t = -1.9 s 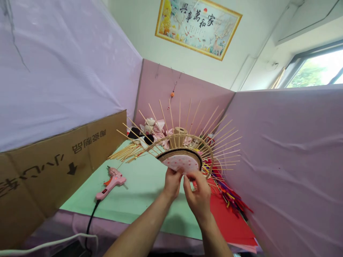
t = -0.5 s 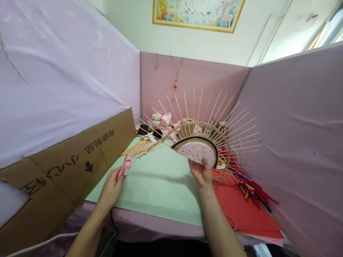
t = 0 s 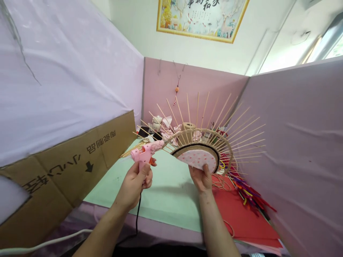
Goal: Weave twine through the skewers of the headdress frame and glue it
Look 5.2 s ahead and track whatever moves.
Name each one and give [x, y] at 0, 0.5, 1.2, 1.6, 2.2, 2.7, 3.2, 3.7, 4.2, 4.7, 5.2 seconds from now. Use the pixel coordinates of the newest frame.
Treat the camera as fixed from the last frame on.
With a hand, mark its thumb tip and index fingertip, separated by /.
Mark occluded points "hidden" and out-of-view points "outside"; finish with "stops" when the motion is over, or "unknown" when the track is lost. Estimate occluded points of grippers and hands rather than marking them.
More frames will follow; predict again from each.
pink hot glue gun: [145, 153] [146, 152] [144, 157] [143, 158] [143, 159] stops
left hand: [149, 162]/[152, 165] [149, 161]/[152, 166] [145, 166]/[151, 170] [143, 166]/[150, 172] [144, 169]/[150, 174] [144, 169]/[150, 174] [144, 170]/[149, 175] [144, 169]/[149, 175] [144, 169]/[148, 176] [144, 170]/[147, 177] [144, 171]/[147, 178]

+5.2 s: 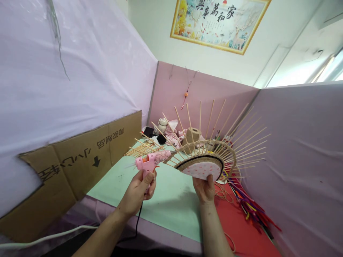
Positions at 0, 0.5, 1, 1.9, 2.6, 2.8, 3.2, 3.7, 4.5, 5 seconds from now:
pink hot glue gun: [151, 160] [151, 161] [140, 167] [124, 175] [122, 179] stops
jute twine strand: [231, 148] [231, 148] [231, 149] [229, 149] [229, 150] [229, 150] [229, 150] [229, 150] [231, 151] [237, 153]

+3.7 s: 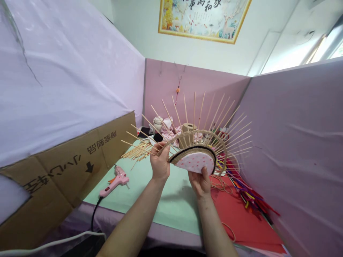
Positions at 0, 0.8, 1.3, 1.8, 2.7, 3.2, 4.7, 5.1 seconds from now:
jute twine strand: [221, 142] [225, 143] [229, 145] [229, 146] [230, 146] [230, 145] [229, 148] [233, 149]
left hand: [170, 146]/[165, 145] [166, 160]/[160, 155] [166, 144]/[163, 127] [166, 143]/[165, 121] [165, 145]/[160, 130] [166, 146]/[158, 131] [187, 157]/[183, 154] [169, 154]/[166, 154]

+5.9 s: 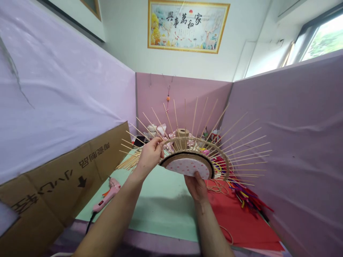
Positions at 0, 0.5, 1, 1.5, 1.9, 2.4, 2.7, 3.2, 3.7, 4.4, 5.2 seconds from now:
left hand: [165, 142]/[165, 146] [165, 141]/[166, 143] [163, 142]/[163, 143] [163, 143]/[162, 140] [161, 142]/[161, 141] [161, 142]/[161, 141] [163, 142]/[163, 138] [165, 141]/[165, 141] [166, 143]/[167, 140] [169, 139]/[168, 139] [173, 142]/[175, 140]

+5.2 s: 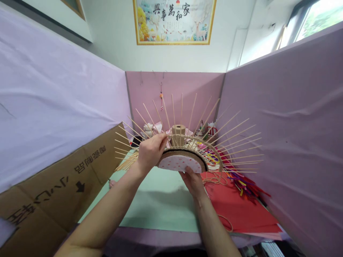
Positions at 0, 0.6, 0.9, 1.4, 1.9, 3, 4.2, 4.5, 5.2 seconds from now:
jute twine strand: [215, 151] [215, 151] [216, 151] [217, 154] [217, 156] [216, 158] stops
left hand: [166, 140]/[168, 137] [167, 139]/[168, 136] [168, 141]/[170, 137] [170, 138]/[171, 135] [170, 139]/[169, 138] [173, 142]/[174, 141] [178, 144]/[179, 141] [180, 144]/[179, 144] [184, 147]/[185, 146]
right hand: [187, 167]/[190, 160] [187, 167]/[190, 162] [187, 167]/[189, 162] [186, 167]/[188, 162] [185, 168]/[187, 163] [183, 167]/[185, 161] [182, 168]/[182, 163] [181, 168]/[182, 161] [180, 168]/[182, 160]

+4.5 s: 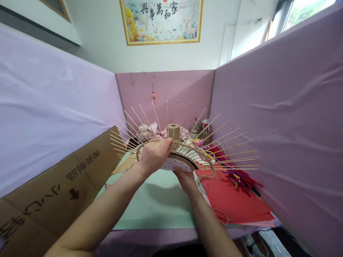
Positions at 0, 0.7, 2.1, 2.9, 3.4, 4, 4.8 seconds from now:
left hand: [171, 144]/[171, 143] [175, 146]/[177, 144] [175, 147]/[174, 147] [175, 142]/[178, 139] [177, 139]/[177, 140] [182, 148]/[187, 140] [185, 145]/[185, 135]

